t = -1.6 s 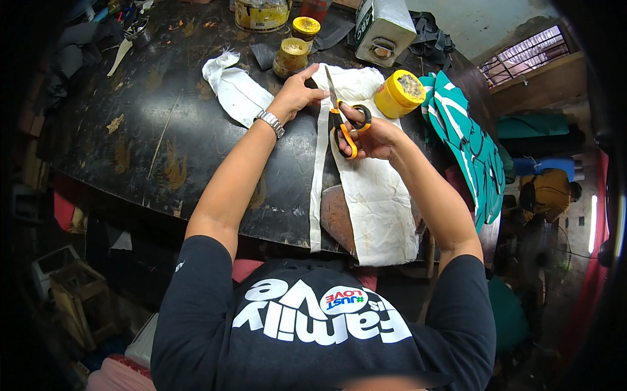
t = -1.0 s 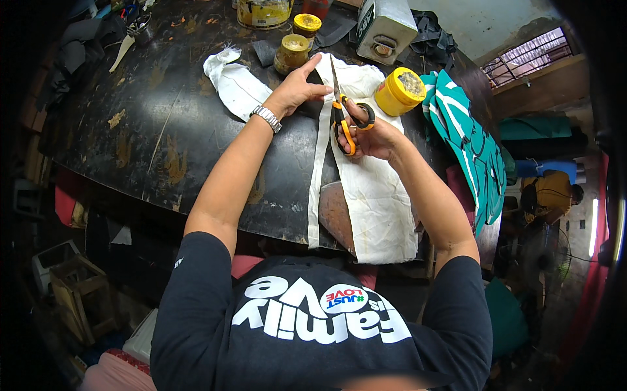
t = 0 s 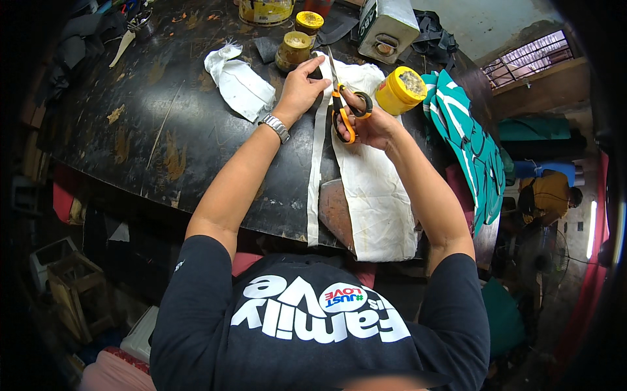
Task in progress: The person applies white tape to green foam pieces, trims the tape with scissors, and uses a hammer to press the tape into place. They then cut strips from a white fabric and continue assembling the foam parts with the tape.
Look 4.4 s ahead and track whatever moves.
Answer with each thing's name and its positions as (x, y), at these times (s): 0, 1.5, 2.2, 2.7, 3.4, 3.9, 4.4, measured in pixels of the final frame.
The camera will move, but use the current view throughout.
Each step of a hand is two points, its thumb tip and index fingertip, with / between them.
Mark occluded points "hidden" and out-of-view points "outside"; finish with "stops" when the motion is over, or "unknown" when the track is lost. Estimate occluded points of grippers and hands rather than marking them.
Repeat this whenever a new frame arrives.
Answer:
orange and black scissors: (341, 96) (353, 218) (349, 251) (359, 246) (363, 244) (385, 240) (396, 285)
white fabric strip: (316, 156) (312, 198) (307, 203) (273, 194) (144, 187) (211, 122) (211, 122)
left hand: (329, 81)/(323, 56) (309, 169)/(318, 157) (298, 218)/(311, 208) (236, 214)/(239, 198) (296, 28)/(296, 24) (343, 111)/(353, 75) (348, 289)/(369, 253)
right hand: (348, 88)/(340, 115) (367, 242)/(350, 238) (351, 275)/(352, 266) (358, 270)/(355, 264) (358, 270)/(363, 264) (376, 262)/(376, 255) (403, 308)/(382, 296)

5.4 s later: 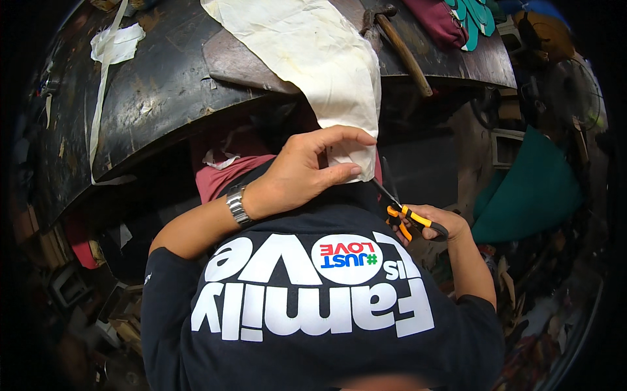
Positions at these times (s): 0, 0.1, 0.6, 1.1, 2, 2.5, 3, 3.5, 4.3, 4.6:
orange and black scissors: (403, 211) (407, 204) (418, 197) (405, 214) (402, 211) (398, 212) (393, 200) (388, 198) (374, 173) (373, 172)
large white fabric piece: (313, 49) (317, 50) (322, 57) (314, 48) (312, 49) (310, 47) (311, 48) (309, 47) (301, 29) (302, 31)
left hand: (358, 171)/(369, 147) (354, 170)/(364, 142) (357, 186)/(375, 121) (363, 186)/(356, 88) (373, 185)/(361, 81) (369, 188)/(369, 95) (366, 179)/(346, 84) (363, 179)/(348, 87) (347, 156)/(311, 72) (339, 140)/(319, 71)
right hand: (423, 236)/(393, 221) (432, 234)/(393, 218) (449, 225)/(405, 211) (419, 252)/(396, 227) (404, 249)/(398, 229) (399, 246)/(404, 235) (398, 235)/(394, 222) (391, 230)/(392, 223) (385, 200)/(377, 200) (384, 196)/(379, 198)

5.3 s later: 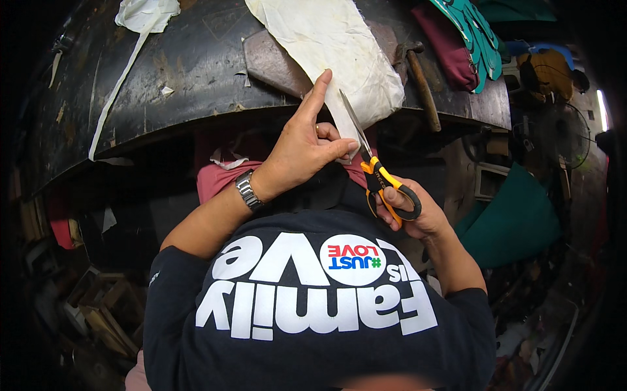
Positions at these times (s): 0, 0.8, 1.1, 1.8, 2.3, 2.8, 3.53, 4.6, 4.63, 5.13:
orange and black scissors: (372, 164) (354, 141) (355, 143) (341, 121) (338, 112) (327, 97) (315, 75) (291, 31) (290, 30) (288, 23)
large white fabric piece: (331, 44) (317, 27) (314, 28) (308, 21) (312, 20) (308, 16) (307, 16) (307, 9) stops
white fabric strip: hidden hidden hidden (309, 97) (310, 97) (305, 91) (294, 83) (283, 68) stops
left hand: (351, 144)/(325, 74) (329, 115)/(300, 51) (323, 110)/(304, 61) (312, 95)/(284, 41) (304, 79)/(289, 45) (301, 83)/(282, 39) (288, 52)/(268, 20) (272, 20)/outside (272, 19)/outside (261, 4)/outside
right hand: (386, 186)/(376, 196) (366, 155)/(362, 178) (366, 161)/(365, 178) (356, 132)/(350, 161) (356, 121)/(351, 152) (339, 108)/(344, 135) (328, 79)/(331, 112) (301, 22)/(302, 61) (301, 22)/(302, 62) (299, 12)/(304, 49)

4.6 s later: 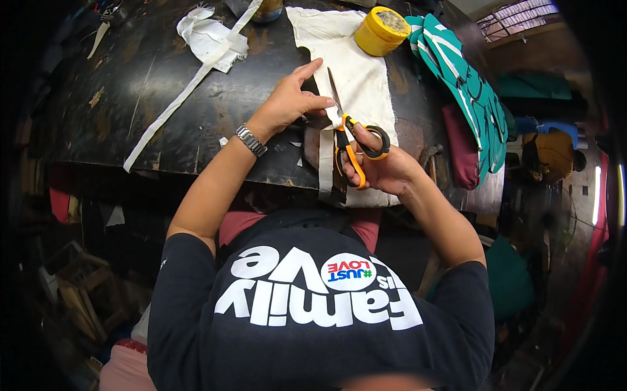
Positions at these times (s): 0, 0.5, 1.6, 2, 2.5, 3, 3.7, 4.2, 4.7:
orange and black scissors: (347, 126) (348, 121) (340, 97) (340, 84) (335, 84) (329, 71) (324, 58) stops
large white fabric piece: (361, 98) (362, 97) (365, 93) (369, 100) (367, 99) (361, 126) (352, 119) stops
white fabric strip: (326, 147) (323, 141) (322, 129) (319, 128) (320, 130) (310, 129) (301, 116) stops
left hand: (331, 102)/(321, 65) (324, 78)/(321, 58) (325, 77)/(309, 42) (317, 59)/(311, 39) (315, 63)/(305, 39) (312, 54)/(299, 29) (310, 36)/(303, 27) (307, 45)/(298, 24) (309, 43)/(294, 22)
right hand: (358, 123)/(349, 157) (361, 117)/(354, 147) (347, 90)/(347, 125) (349, 73)/(349, 115) (343, 79)/(344, 106) (334, 61)/(335, 95) (328, 50)/(334, 80) (332, 55)/(336, 86) (328, 56)/(333, 84)

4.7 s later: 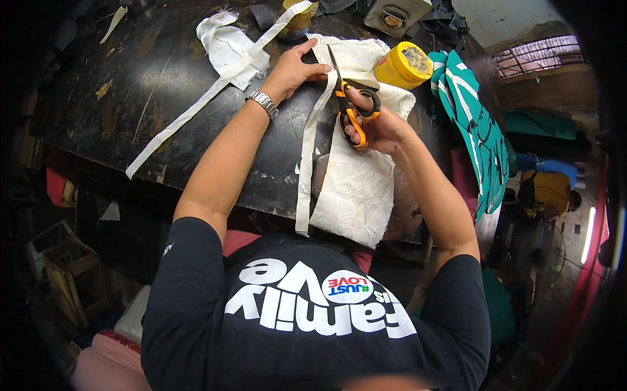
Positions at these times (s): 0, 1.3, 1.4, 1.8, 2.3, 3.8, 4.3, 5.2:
orange and black scissors: (346, 93) (338, 77) (340, 79) (341, 77) (355, 128) (337, 227) (357, 229) (384, 222)
large white fabric piece: (361, 156) (350, 145) (349, 145) (349, 144) (350, 139) (350, 139) (350, 139) (352, 145)
white fabric strip: (309, 142) (300, 132) (300, 132) (300, 131) (303, 139) (205, 160) (246, 128) (262, 141)
left hand: (331, 68)/(319, 41) (328, 65)/(312, 36) (327, 65)/(312, 35) (328, 68)/(314, 37) (304, 58)/(308, 19) outside outside (292, 240)/(307, 195)
right hand: (351, 90)/(350, 118) (340, 67)/(341, 96) (340, 68)/(341, 93) (338, 70)/(339, 92) (383, 147)/(349, 156) (339, 257)/(341, 248) (350, 260)/(357, 250) (363, 246)/(377, 242)

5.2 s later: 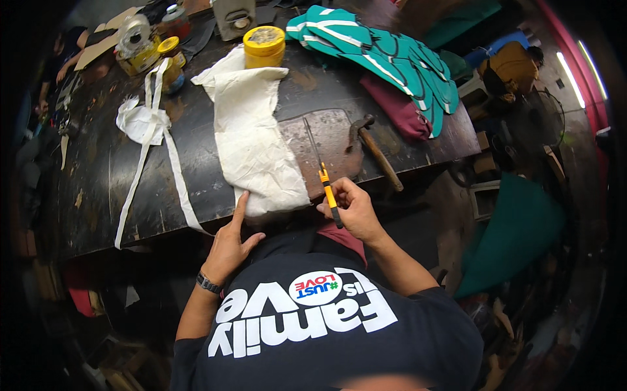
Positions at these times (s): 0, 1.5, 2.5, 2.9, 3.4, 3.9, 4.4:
orange and black scissors: (324, 177) (352, 222) (336, 215) (330, 205) (333, 205) (331, 210) (329, 205)
large white fabric piece: (250, 132) (290, 119) (293, 124) (293, 126) (299, 128) (302, 131) (294, 135)
left hand: (258, 238)/(243, 192) (312, 174)/(307, 138) (315, 185)/(290, 133) (317, 195)/(292, 139) (307, 180)/(286, 131) (312, 188)/(292, 138) (310, 190)/(281, 133)
right hand: (318, 209)/(331, 199) (362, 240)/(351, 240) (341, 234)/(341, 233) (336, 224)/(334, 226) (336, 224)/(334, 227) (335, 228)/(336, 233) (333, 223)/(331, 228)

